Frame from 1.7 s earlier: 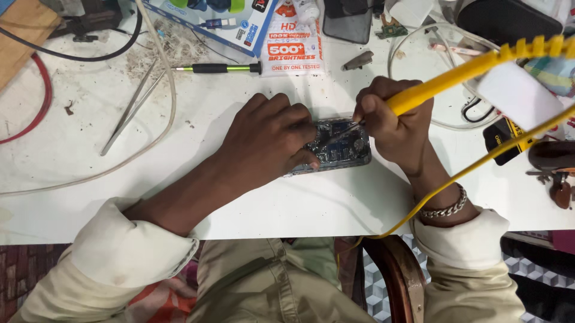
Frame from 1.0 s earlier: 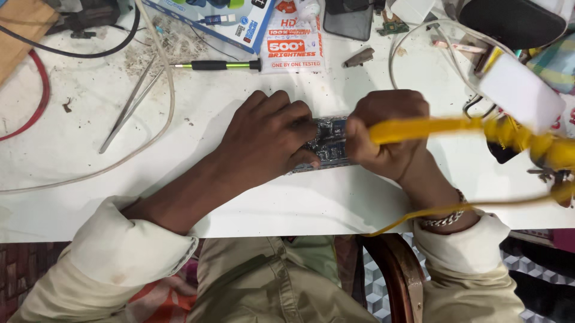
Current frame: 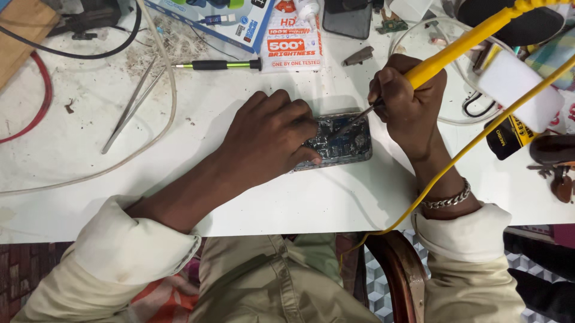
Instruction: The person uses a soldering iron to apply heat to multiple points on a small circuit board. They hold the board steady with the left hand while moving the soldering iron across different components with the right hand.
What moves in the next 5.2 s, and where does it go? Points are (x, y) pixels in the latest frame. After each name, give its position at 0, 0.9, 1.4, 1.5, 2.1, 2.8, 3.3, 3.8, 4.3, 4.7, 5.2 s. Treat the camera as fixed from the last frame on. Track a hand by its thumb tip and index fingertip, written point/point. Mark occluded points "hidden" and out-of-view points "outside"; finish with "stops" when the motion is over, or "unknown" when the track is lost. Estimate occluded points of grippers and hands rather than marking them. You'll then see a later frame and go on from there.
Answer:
yellow soldering iron: (431, 66) (425, 57) (446, 59) (446, 59) (443, 60) (445, 59) (444, 59) (431, 61) (429, 42) (426, 38) (441, 44)
left hand: (314, 163)/(309, 135) (314, 163)/(314, 143) (312, 172)/(315, 138) (315, 171)/(319, 137) (313, 176)/(313, 141) (314, 170)/(312, 139) stops
right hand: (388, 69)/(384, 96) (386, 58)/(376, 91) (410, 52)/(404, 82) (410, 53)/(402, 85) (405, 55)/(399, 93) (410, 53)/(399, 85) (409, 54)/(396, 83) (390, 63)/(389, 96) (401, 43)/(391, 73) (402, 38)/(392, 66) (414, 39)/(405, 71)

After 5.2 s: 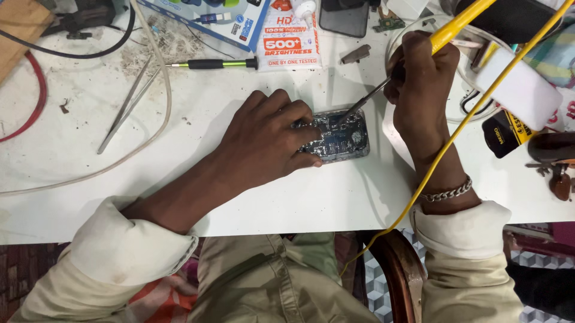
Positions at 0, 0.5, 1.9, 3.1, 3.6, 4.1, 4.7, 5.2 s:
yellow soldering iron: (440, 39) (437, 42) (438, 54) (425, 57) (417, 63) (414, 65) (404, 63) (414, 64)
left hand: (315, 169)/(314, 137) (315, 168)/(314, 135) (310, 166)/(309, 135) (304, 164)/(307, 123) (286, 159)/(316, 119) (298, 163)/(315, 127) stops
right hand: (413, 35)/(403, 68) (409, 37)/(399, 73) (399, 48)/(394, 83) (387, 57)/(377, 90) (381, 70)/(378, 97) (379, 73)/(372, 101) (371, 74)/(367, 102) (381, 71)/(374, 100)

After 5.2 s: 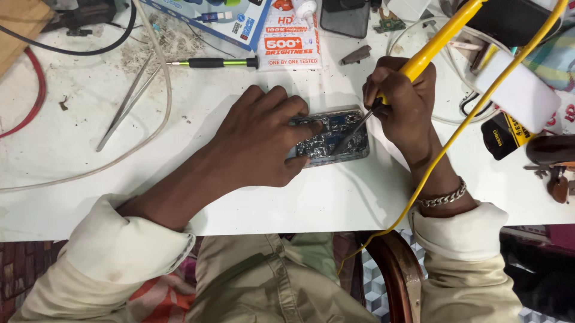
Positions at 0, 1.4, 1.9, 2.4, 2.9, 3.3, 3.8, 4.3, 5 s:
yellow soldering iron: (415, 66) (443, 68) (447, 69) (442, 67) (440, 67) (438, 68) (433, 70) (430, 62) (435, 63)
right hand: (382, 73)/(375, 102) (408, 65)/(402, 87) (417, 62)/(407, 90) (412, 61)/(400, 85) (407, 65)/(391, 93) (409, 62)/(396, 81) (401, 65)/(387, 89) (398, 62)/(391, 82) (400, 58)/(389, 89)

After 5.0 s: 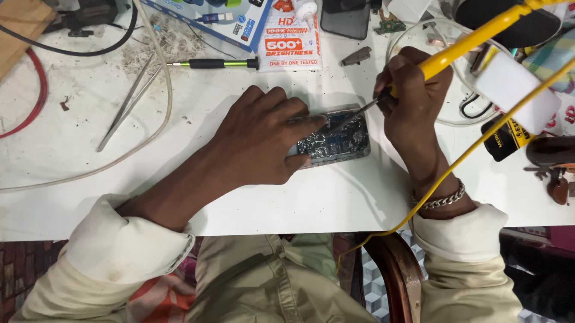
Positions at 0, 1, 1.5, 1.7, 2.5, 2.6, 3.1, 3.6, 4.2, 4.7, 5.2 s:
yellow soldering iron: (435, 65) (442, 60) (439, 59) (439, 58) (430, 59) (433, 60) (448, 60) (446, 61) (434, 62) (424, 62) (427, 62)
left hand: (303, 165)/(320, 123) (301, 163)/(306, 123) (304, 163)/(304, 121) (303, 163)/(304, 121) (303, 161)/(303, 125) stops
right hand: (400, 59)/(389, 91) (412, 50)/(399, 70) (410, 48)/(395, 71) (409, 43)/(395, 74) (407, 43)/(384, 79) (409, 46)/(390, 76) (421, 43)/(410, 69) (419, 44)/(404, 74) (409, 47)/(392, 79) (402, 47)/(380, 81) (402, 47)/(381, 82)

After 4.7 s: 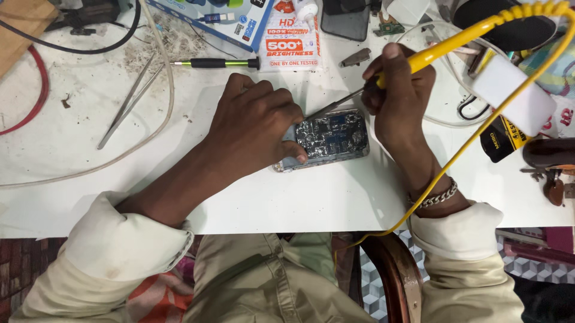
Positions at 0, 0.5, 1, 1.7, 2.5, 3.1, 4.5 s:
yellow soldering iron: (419, 61) (421, 61) (423, 62) (421, 63) (420, 68) (427, 68) (432, 73)
right hand: (396, 46)/(376, 80) (397, 47)/(377, 81) (396, 49)/(376, 85) (394, 55)/(376, 89) (391, 60)/(378, 89) (399, 57)/(388, 87) (403, 61)/(392, 93)

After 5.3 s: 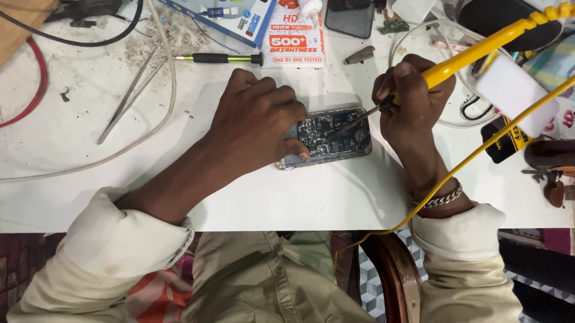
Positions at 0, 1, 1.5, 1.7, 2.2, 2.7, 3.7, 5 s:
yellow soldering iron: (435, 74) (427, 75) (429, 72) (428, 73) (425, 72) (423, 72) (416, 74) (410, 79)
right hand: (405, 66)/(396, 93) (396, 64)/(385, 88) (400, 57)/(387, 85) (403, 55)/(390, 84) (402, 54)/(387, 79) (402, 57)/(383, 85) (394, 64)/(371, 87) (381, 68)/(368, 93)

